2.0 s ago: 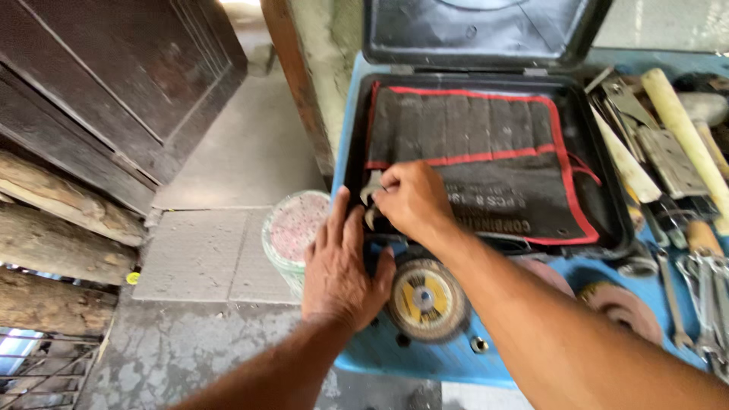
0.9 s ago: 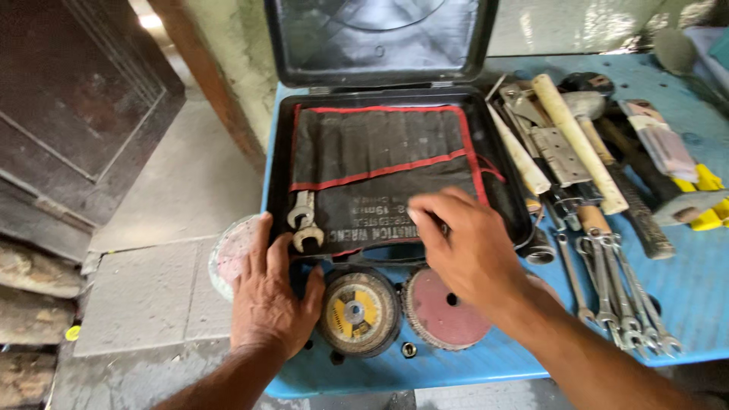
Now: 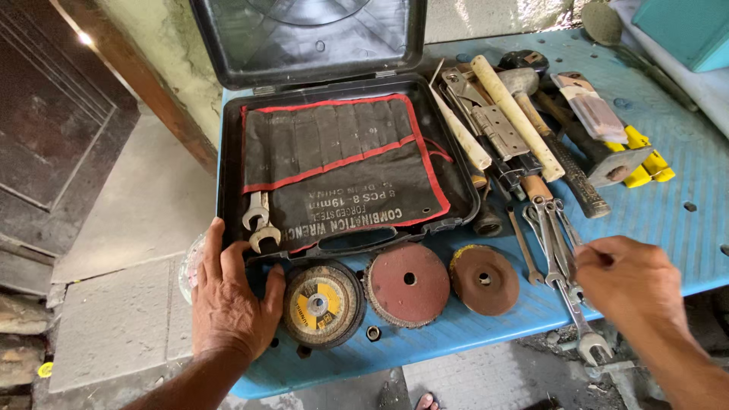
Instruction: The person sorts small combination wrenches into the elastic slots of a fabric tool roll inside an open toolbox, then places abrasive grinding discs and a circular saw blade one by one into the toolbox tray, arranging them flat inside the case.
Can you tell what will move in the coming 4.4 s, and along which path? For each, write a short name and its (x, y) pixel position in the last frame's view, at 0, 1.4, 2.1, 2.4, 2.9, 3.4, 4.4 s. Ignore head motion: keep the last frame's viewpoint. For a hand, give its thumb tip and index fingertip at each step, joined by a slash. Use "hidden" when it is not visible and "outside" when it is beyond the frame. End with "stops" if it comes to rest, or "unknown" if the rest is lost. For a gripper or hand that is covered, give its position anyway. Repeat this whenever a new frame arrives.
smallest combination wrench: (523, 245) (516, 223) (466, 184) (429, 172) (409, 180) (410, 172) (408, 153)
right hand: (584, 253)/(585, 254) (520, 252)/(527, 259) (472, 212)/(479, 222) (444, 202)/(448, 210) (419, 202)/(420, 199) (420, 191)/(420, 182) (412, 162)/(416, 164)

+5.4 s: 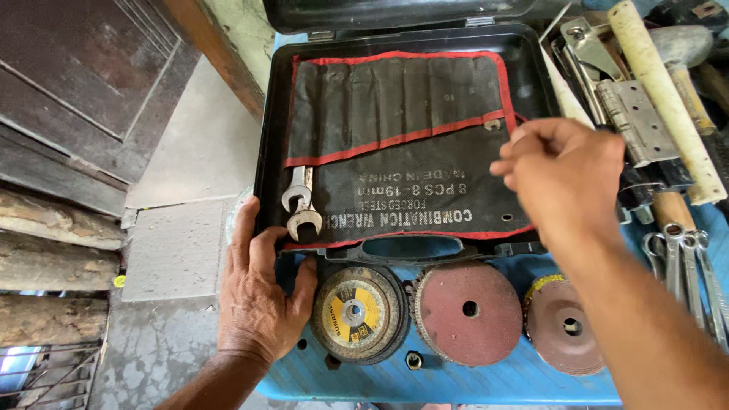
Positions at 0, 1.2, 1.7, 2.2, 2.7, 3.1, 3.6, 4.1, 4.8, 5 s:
small combination wrench: hidden hidden hidden hidden hidden (694, 255) (682, 262) (688, 244) (492, 163) (474, 168)
right hand: (523, 135)/(514, 139) (494, 144)/(499, 153) (547, 161)/(545, 166) (674, 289)/(702, 299) (665, 288)/(689, 295) (698, 292)/outside (683, 295)/(702, 304) (681, 283)/(700, 291) (488, 179)/(496, 187) (471, 179)/(482, 191)

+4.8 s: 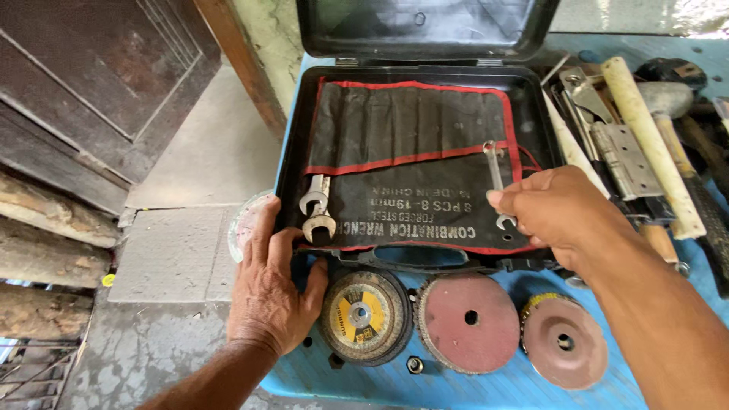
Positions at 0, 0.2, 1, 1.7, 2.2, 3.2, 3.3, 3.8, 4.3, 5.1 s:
small combination wrench: (497, 184) (480, 189) (489, 175) (482, 163) (478, 156) hidden hidden (475, 150) stops
right hand: (492, 199)/(499, 207) (476, 198)/(486, 210) (492, 198)/(500, 184) (482, 182)/(495, 180) (479, 164)/(495, 166) (473, 166)/(461, 146) (462, 169)/(451, 144) (433, 181)/(412, 152) (435, 184)/(414, 158) (416, 187)/(400, 162)

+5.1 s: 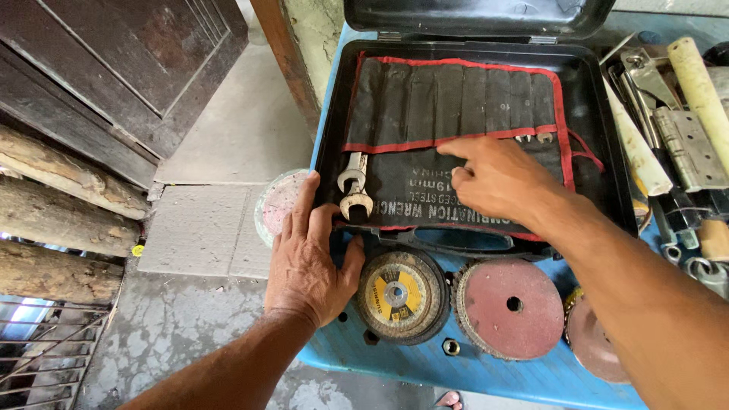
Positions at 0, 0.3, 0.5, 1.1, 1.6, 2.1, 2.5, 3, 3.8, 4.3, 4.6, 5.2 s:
small combination wrench: hidden hidden hidden (679, 298) (679, 298) (679, 298) (675, 289) (664, 292) (680, 271) (618, 210) (596, 186) (491, 173)
right hand: (456, 171)/(439, 144) (506, 200)/(501, 176) (551, 224)/(552, 206) outside (728, 325)/outside outside (677, 330)/(686, 327) (664, 331)/(675, 340) (677, 313)/(644, 321) (596, 269)/(583, 262) (580, 248)/(569, 236) (496, 199)/(491, 202)

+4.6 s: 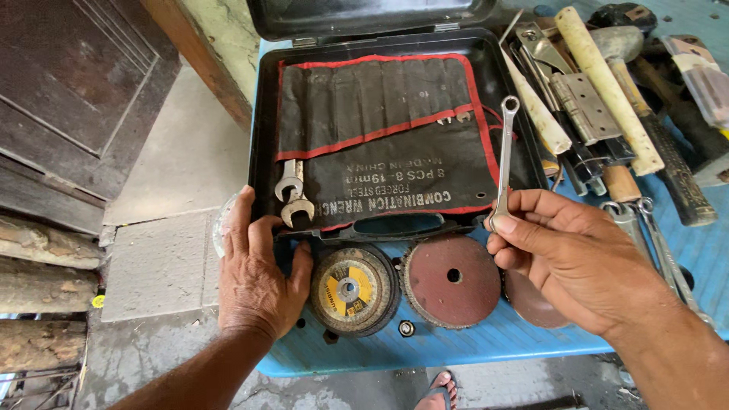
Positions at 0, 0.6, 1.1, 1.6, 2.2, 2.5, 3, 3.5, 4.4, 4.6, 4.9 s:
small combination wrench: (505, 163) (420, 166) (402, 160) (436, 173) (424, 146) (429, 137) (422, 133) (423, 134) (424, 129) stops
left hand: (303, 251)/(274, 218) (308, 252)/(282, 222) (307, 255)/(281, 225) (308, 255)/(281, 223) (307, 258)/(281, 223) (308, 256)/(283, 227) (308, 254)/(282, 223) (308, 254)/(282, 224) (306, 251)/(257, 194) (306, 251)/(256, 198) (302, 252)/(265, 207)
right hand: (504, 220)/(496, 211) (430, 189)/(428, 192) (413, 183)/(412, 186) (459, 195)/(455, 201) (441, 168)/(439, 159) (441, 145)/(441, 138) (429, 131)/(440, 131) (428, 134)/(439, 134) (434, 174)/(448, 159) (454, 178)/(466, 164) (499, 204)/(509, 186)

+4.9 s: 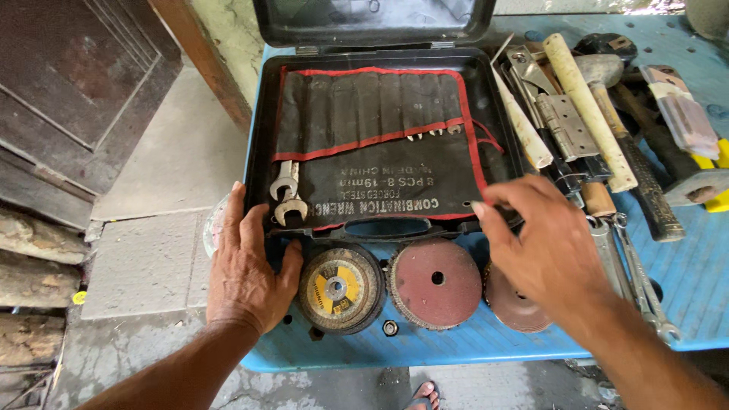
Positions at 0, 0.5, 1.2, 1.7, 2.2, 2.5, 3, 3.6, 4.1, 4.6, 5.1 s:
medium combination wrench: (636, 268) (636, 268) (636, 268) (636, 268) (628, 250) (632, 260) (650, 242) (436, 160) (383, 161) (388, 152) (382, 146)
left hand: (293, 247)/(260, 202) (296, 245)/(261, 207) (286, 231)/(267, 210) (288, 232)/(266, 209) (288, 231)/(266, 208) (289, 233)/(266, 208) (291, 234)/(269, 209) (293, 237)/(269, 213) (297, 239)/(272, 215) stops
right hand: (482, 208)/(492, 192) (484, 243)/(497, 216) (482, 248)/(499, 215) (563, 278)/(574, 267) (629, 282)/(642, 291) (626, 279)/(639, 297) (648, 263)/(643, 273) (455, 180)/(450, 168) (411, 196)/(400, 176) (408, 173)/(407, 166) (399, 149)/(404, 142)

